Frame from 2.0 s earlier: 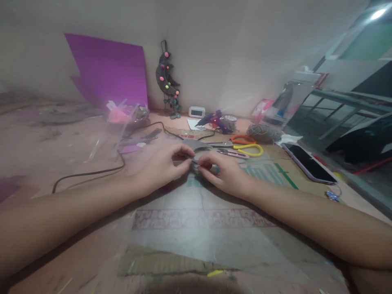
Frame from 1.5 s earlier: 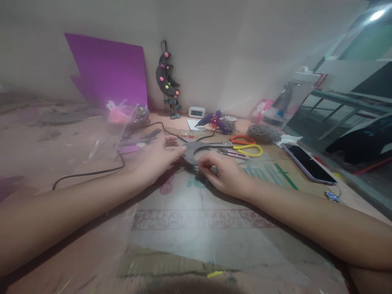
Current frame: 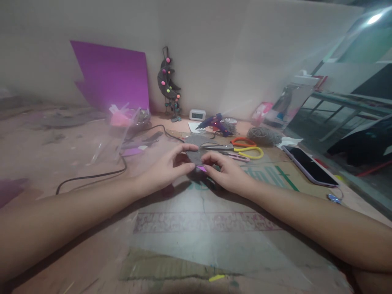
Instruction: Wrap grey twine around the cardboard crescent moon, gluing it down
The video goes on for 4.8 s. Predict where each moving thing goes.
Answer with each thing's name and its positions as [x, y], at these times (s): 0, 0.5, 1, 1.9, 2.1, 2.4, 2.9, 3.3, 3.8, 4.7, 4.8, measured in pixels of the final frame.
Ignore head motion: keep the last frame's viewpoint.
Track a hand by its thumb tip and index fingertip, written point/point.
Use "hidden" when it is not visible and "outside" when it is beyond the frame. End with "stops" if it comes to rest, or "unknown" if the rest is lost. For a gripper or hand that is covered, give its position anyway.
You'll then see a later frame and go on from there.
grey twine-wrapped crescent moon with purple tip: [194, 141] [192, 145] [192, 146] [188, 144] [187, 143] [188, 143] [190, 144] [189, 144] [188, 140] [196, 155] [196, 156]
left hand: [196, 163]/[197, 150] [198, 162]/[195, 156] [196, 158]/[197, 155] [198, 164]/[197, 160] [196, 165]/[197, 160] [197, 163]/[198, 158] [196, 168]/[199, 158] [196, 168]/[196, 163] [195, 169]/[195, 166] [189, 156]/[195, 155] [188, 156]/[195, 154]
right hand: [204, 166]/[201, 166] [202, 168]/[202, 168] [204, 172]/[200, 170] [197, 176]/[198, 168] [198, 175]/[199, 168] [198, 172]/[198, 168] [199, 171]/[199, 169] [198, 172]/[198, 170] [198, 172]/[199, 169] [201, 165]/[204, 151] [205, 163]/[212, 154]

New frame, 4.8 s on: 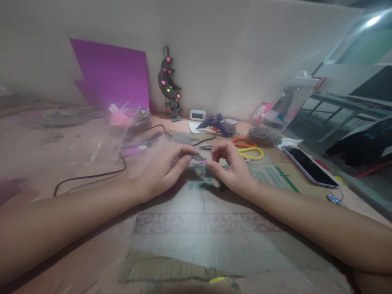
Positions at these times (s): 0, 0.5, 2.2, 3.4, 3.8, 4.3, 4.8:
grey twine-wrapped crescent moon with purple tip: [196, 156] [185, 128] [204, 133] [197, 129] [190, 123] [162, 158] [164, 144]
right hand: [206, 163]/[212, 155] [204, 163]/[203, 170] [206, 159]/[204, 151] [201, 165]/[201, 170] [204, 161]/[208, 160] [206, 168]/[208, 170] [204, 170]/[205, 169]

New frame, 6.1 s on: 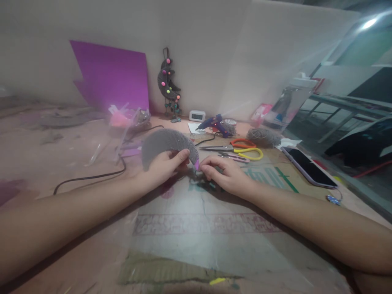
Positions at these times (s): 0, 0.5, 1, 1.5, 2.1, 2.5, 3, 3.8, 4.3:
grey twine-wrapped crescent moon with purple tip: [168, 140] [171, 143] [172, 145] [172, 146] [171, 145] [171, 146] [171, 146] [171, 145] [172, 148]
left hand: [189, 151]/[185, 165] [195, 156]/[187, 173] [198, 161]/[187, 179] [198, 163]/[186, 180] [197, 158]/[187, 176] [199, 160]/[186, 177] [198, 159]/[188, 177] [195, 158]/[185, 177] [197, 163]/[182, 181]
right hand: [202, 166]/[201, 173] [202, 167]/[200, 159] [204, 172]/[197, 168] [203, 172]/[196, 169] [203, 171]/[197, 165] [203, 170]/[198, 167] [205, 167]/[200, 160] [200, 169]/[198, 175] [200, 169]/[200, 177]

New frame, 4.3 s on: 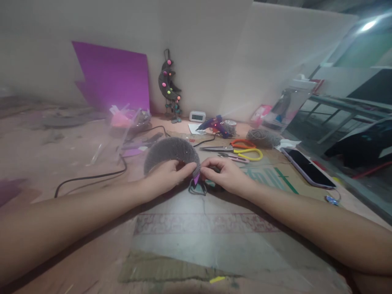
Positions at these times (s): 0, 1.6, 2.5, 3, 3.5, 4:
grey twine-wrapped crescent moon with purple tip: [173, 149] [170, 143] [167, 140] stops
blue hot glue gun: [214, 123] [221, 116] [229, 159] [230, 163] stops
left hand: [198, 163]/[183, 181] [190, 151]/[191, 167] [188, 148]/[188, 164] stops
right hand: [201, 170]/[200, 177] [217, 125]/[221, 131] [223, 167]/[222, 172] [221, 170]/[225, 171] stops

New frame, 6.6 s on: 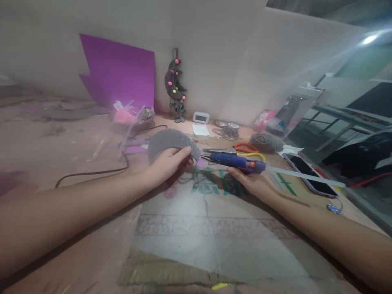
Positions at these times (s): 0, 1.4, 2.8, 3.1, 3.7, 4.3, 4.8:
grey twine-wrapped crescent moon with purple tip: [171, 140] [181, 140] [182, 138] [184, 140] [181, 138] stops
blue hot glue gun: hidden [237, 152] [256, 133] [238, 125] [218, 127] [223, 125] [220, 127]
left hand: [193, 148]/[193, 163] [197, 154]/[193, 170] [199, 153]/[192, 166] [200, 155]/[191, 167] [197, 151]/[189, 165] stops

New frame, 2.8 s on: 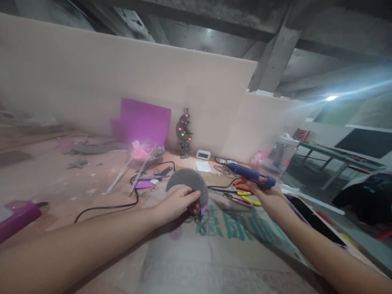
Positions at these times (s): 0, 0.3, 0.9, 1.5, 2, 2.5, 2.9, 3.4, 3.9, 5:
blue hot glue gun: [251, 175] [236, 166] [218, 165] [223, 167] [220, 166] [219, 165] [218, 166] [221, 153] [217, 162] [221, 161]
right hand: [246, 181]/[244, 178] [234, 172]/[233, 172] [223, 169]/[224, 168] [213, 202]/[208, 192] [228, 165]/[228, 164] [225, 170]/[227, 167] [223, 168]/[225, 166] [223, 161]/[224, 157] [219, 170]/[221, 166] [224, 188]/[220, 179]

